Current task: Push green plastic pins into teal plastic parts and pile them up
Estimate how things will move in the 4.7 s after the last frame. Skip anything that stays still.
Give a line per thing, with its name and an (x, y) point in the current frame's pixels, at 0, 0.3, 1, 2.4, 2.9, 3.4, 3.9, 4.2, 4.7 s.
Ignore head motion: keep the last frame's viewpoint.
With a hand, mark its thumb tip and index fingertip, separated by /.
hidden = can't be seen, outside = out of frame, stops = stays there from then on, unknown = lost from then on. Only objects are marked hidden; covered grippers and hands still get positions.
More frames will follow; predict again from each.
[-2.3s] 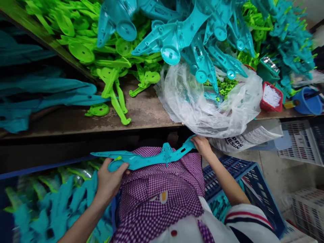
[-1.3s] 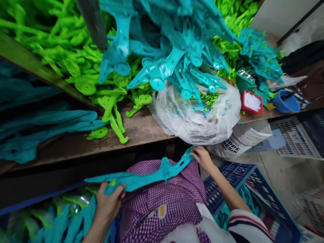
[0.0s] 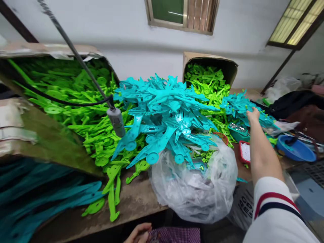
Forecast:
long teal plastic part: (171, 95) (171, 95) (171, 95) (188, 114) (140, 193) (148, 202) (135, 210) (126, 214) (128, 211)
right hand: (248, 110)/(251, 108) (238, 118)/(239, 114) (202, 166)/(202, 166) (196, 174)/(198, 170) (206, 203)/(202, 194) (200, 167)/(199, 168) (198, 174)/(198, 168) (138, 204)/(139, 203) (110, 216)/(110, 215)

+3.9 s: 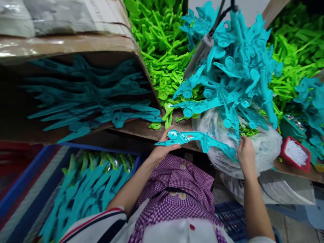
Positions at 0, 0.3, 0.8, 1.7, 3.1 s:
long teal plastic part: (200, 138) (194, 138) (193, 137) (195, 136) (192, 139)
left hand: (179, 146)/(172, 126) (177, 146)/(172, 127) (177, 143)/(173, 128) (179, 145)/(175, 129) (169, 149)/(160, 133)
right hand: (240, 141)/(239, 137) (195, 137)/(193, 136) (174, 134)/(172, 133) (172, 142)/(172, 141) (244, 135)/(245, 136)

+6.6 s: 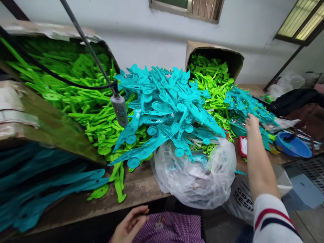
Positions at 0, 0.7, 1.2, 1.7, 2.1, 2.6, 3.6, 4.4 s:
long teal plastic part: (196, 110) (195, 109) (208, 193) (169, 203) (168, 201) (166, 204) (148, 217) (152, 215)
left hand: (145, 214)/(147, 206) outside/(161, 239) (142, 200)/(147, 184) (139, 192)/(140, 198) (132, 199)/(135, 201) (129, 198)/(135, 194) (95, 200)/(112, 193) (101, 203)/(118, 197)
right hand: (251, 109)/(250, 108) (203, 119)/(202, 109) (216, 189)/(226, 174) (190, 205)/(187, 200) (190, 159)/(189, 158) (195, 159)/(195, 155) (111, 211)/(110, 209) (114, 219)/(109, 217)

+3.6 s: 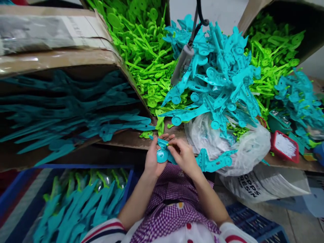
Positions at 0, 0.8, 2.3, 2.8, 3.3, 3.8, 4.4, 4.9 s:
long teal plastic part: (197, 161) (199, 161) (172, 158) (175, 156) stops
small green plastic pin: (167, 144) hidden (143, 148) (150, 142) (152, 138) stops
left hand: (158, 136)/(167, 136) (162, 139)/(171, 140) (130, 140)/(143, 143) (137, 133)/(150, 137) (141, 129)/(152, 134) stops
right hand: (170, 147)/(168, 145) (170, 153)/(165, 151) (241, 132)/(239, 137) (220, 149)/(219, 146) (218, 148)/(217, 146) (214, 147)/(212, 146) (220, 147)/(218, 145) (215, 148)/(213, 147)

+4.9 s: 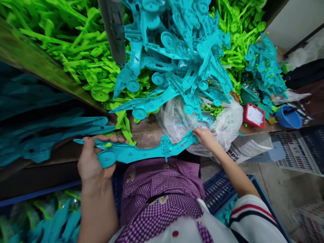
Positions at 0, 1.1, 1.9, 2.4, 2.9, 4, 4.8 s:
bunch of teal plastic parts: hidden hidden (210, 53) (210, 53) (209, 66) (191, 143) (193, 157)
left hand: (85, 137)/(105, 140) (116, 121)/(143, 111) (166, 146)/(167, 144) (175, 146)/(176, 145) (155, 164)/(159, 162) (163, 135)/(163, 132) (162, 142)/(163, 134)
right hand: (194, 134)/(192, 133) (254, 136)/(249, 142) (279, 70)/(283, 67) (236, 44)/(234, 48) (229, 31)/(230, 35) (210, 131)/(208, 129) (220, 131)/(237, 123)

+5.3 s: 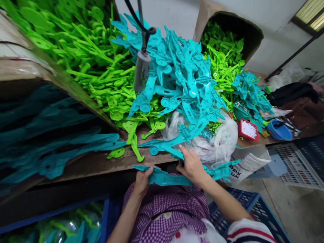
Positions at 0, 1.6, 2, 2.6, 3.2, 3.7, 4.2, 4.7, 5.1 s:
bunch of teal plastic parts: (182, 178) (160, 182) (174, 197) (169, 189) (173, 183) (172, 187) (173, 184) (173, 187) (172, 187)
left hand: (155, 167)/(155, 168) (126, 193)/(137, 178) (141, 209)/(144, 198) (144, 189)/(146, 188) (148, 187)/(144, 196) (145, 189)/(142, 190) (146, 188)/(144, 182) (146, 188)/(143, 179) (146, 188)/(143, 179)
right hand: (181, 161)/(178, 145) (159, 193)/(162, 171) (166, 212)/(167, 192) (181, 187)/(177, 177) (216, 131)/(218, 129) (214, 133)/(211, 133) (150, 180)/(150, 177) (147, 181)/(146, 179) (146, 184)/(146, 187)

